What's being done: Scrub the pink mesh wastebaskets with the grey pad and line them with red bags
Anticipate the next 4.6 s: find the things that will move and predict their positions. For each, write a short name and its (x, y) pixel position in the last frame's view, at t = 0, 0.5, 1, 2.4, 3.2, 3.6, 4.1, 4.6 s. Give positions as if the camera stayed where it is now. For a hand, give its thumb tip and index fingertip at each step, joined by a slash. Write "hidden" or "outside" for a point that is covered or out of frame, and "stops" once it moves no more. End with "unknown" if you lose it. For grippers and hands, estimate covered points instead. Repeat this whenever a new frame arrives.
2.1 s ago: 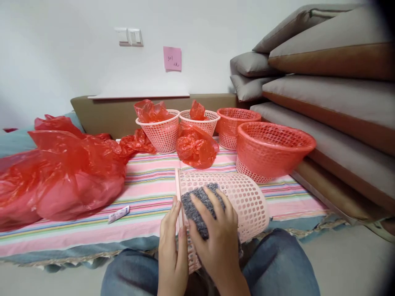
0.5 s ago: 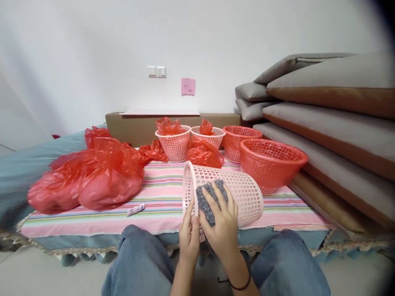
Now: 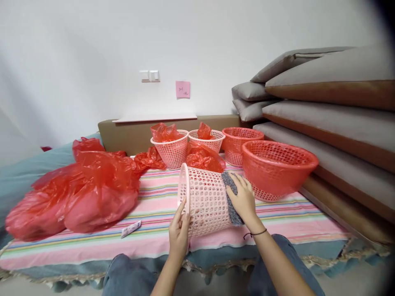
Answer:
pink mesh wastebasket: (209, 201) (214, 192) (210, 190) (211, 191) (210, 195) stops
grey scrubbing pad: (233, 198) (203, 194) (239, 190) (217, 193) (228, 192) (225, 191) (239, 192) (209, 198)
left hand: (186, 213)/(182, 199) (189, 179)/(194, 177) (192, 188)/(196, 186) (195, 199)/(193, 182) (196, 199)/(196, 192) (200, 202)/(200, 188) (199, 203)/(202, 196) (196, 202)/(200, 196)
right hand: (229, 185)/(229, 174) (198, 193)/(192, 176) (237, 177)/(238, 168) (215, 188)/(211, 173) (225, 181)/(224, 169) (221, 185)/(217, 172) (238, 179)/(236, 170) (206, 193)/(199, 179)

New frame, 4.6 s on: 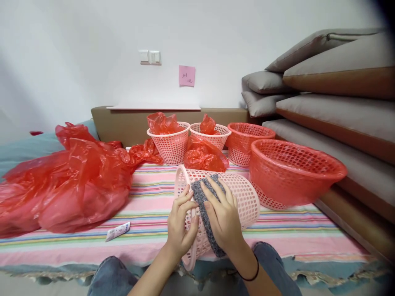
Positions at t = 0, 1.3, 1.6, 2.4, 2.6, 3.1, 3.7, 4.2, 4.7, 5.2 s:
grey scrubbing pad: (210, 210) (245, 200) (213, 207) (238, 204) (211, 210) (249, 202) (223, 204) (210, 211) (239, 202) (235, 202)
left hand: (193, 214)/(199, 207) (196, 215)/(202, 208) (196, 216)/(202, 210) (201, 229)/(208, 222) (200, 227)/(205, 220) (198, 226)/(186, 200) (194, 236)/(196, 201) (197, 214)/(203, 196) (199, 215)/(204, 202) (201, 220)/(207, 208)
right hand: (206, 203)/(198, 185) (242, 183)/(242, 172) (208, 201)/(203, 181) (233, 190)/(232, 176) (209, 202)/(200, 183) (248, 188)/(248, 176) (219, 198)/(216, 180) (206, 210)/(202, 190) (245, 189)/(240, 176) (228, 189)/(231, 176)

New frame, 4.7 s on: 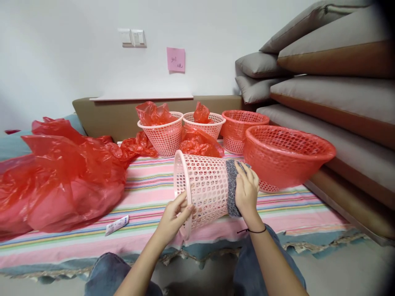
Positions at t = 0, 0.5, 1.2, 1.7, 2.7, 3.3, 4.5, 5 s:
grey scrubbing pad: (234, 188) (230, 188) (229, 188) (241, 183) (215, 191) (207, 198) (222, 192) (234, 186)
left hand: (194, 204)/(200, 191) (197, 208)/(203, 196) (198, 213)/(199, 211) (199, 224)/(200, 222) (205, 213)/(207, 201) (203, 232)/(206, 217) (198, 228)/(203, 202) (201, 227)/(206, 209)
right hand: (239, 175)/(234, 164) (223, 177)/(225, 164) (227, 174)/(227, 163) (241, 170)/(241, 160) (214, 181)/(209, 167) (205, 193)/(202, 176) (221, 182)/(222, 167) (236, 174)/(236, 162)

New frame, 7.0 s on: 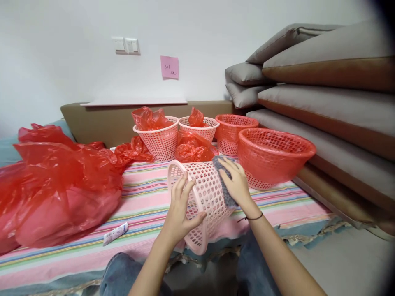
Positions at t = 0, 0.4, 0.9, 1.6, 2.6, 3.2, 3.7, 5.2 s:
grey scrubbing pad: (226, 180) (216, 174) (212, 181) (213, 184) (216, 180) (205, 188) (231, 176) (227, 177)
left hand: (205, 210)/(196, 181) (199, 202)/(192, 175) (207, 212)/(195, 180) (206, 213)/(195, 181) (206, 210)/(195, 182) (204, 206)/(193, 179) (207, 211)/(195, 182) (208, 214)/(197, 185)
right hand: (221, 170)/(217, 161) (210, 167)/(205, 156) (205, 172)/(197, 162) (207, 175)/(199, 164) (211, 171)/(204, 160) (200, 180)/(190, 167) (229, 166)/(225, 158) (224, 167)/(219, 159)

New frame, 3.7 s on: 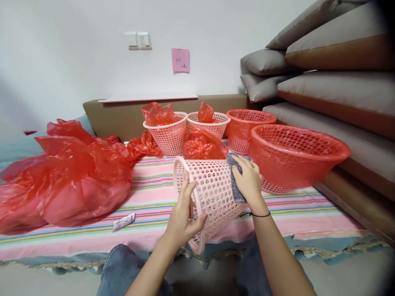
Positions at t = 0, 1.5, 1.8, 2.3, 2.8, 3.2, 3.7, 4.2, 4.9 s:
grey scrubbing pad: (238, 177) (233, 178) (206, 188) (240, 177) (244, 179) (208, 187) (231, 178) (242, 180) (249, 181)
left hand: (207, 213)/(195, 181) (208, 216)/(197, 185) (205, 211)/(194, 180) (192, 192)/(186, 169) (209, 231)/(211, 203) (211, 242)/(211, 226) (212, 215)/(209, 185) (218, 230)/(221, 204) (220, 251)/(223, 213)
right hand: (235, 165)/(232, 156) (230, 167)/(225, 157) (200, 180)/(191, 165) (238, 167)/(234, 157) (241, 166)/(237, 157) (202, 183)/(192, 167) (228, 168)/(222, 156) (239, 169)/(235, 159) (248, 168)/(244, 159)

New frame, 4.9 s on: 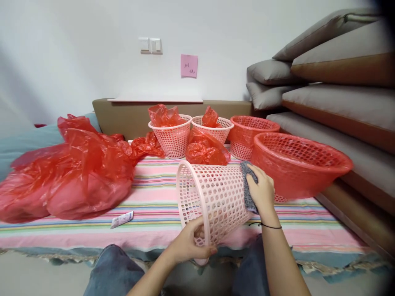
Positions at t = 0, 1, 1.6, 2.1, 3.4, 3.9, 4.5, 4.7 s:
pink mesh wastebasket: (215, 203) (213, 203) (212, 202) (211, 202) (210, 202) (210, 203) (209, 198) (209, 199)
grey scrubbing pad: (250, 187) (246, 188) (214, 195) (215, 197) (230, 190) (236, 187) (221, 191) (245, 187)
left hand: (218, 254)/(222, 216) (205, 226)/(216, 206) (206, 218)/(184, 180) (214, 222)/(184, 184) (215, 231)/(191, 188) (213, 239)/(187, 192) (205, 241)/(196, 202) (206, 250)/(199, 206)
right hand: (250, 174)/(246, 164) (244, 177)/(240, 166) (207, 195)/(202, 173) (206, 194)/(205, 169) (223, 178)/(224, 165) (233, 174)/(231, 163) (217, 182)/(214, 167) (244, 173)/(243, 164)

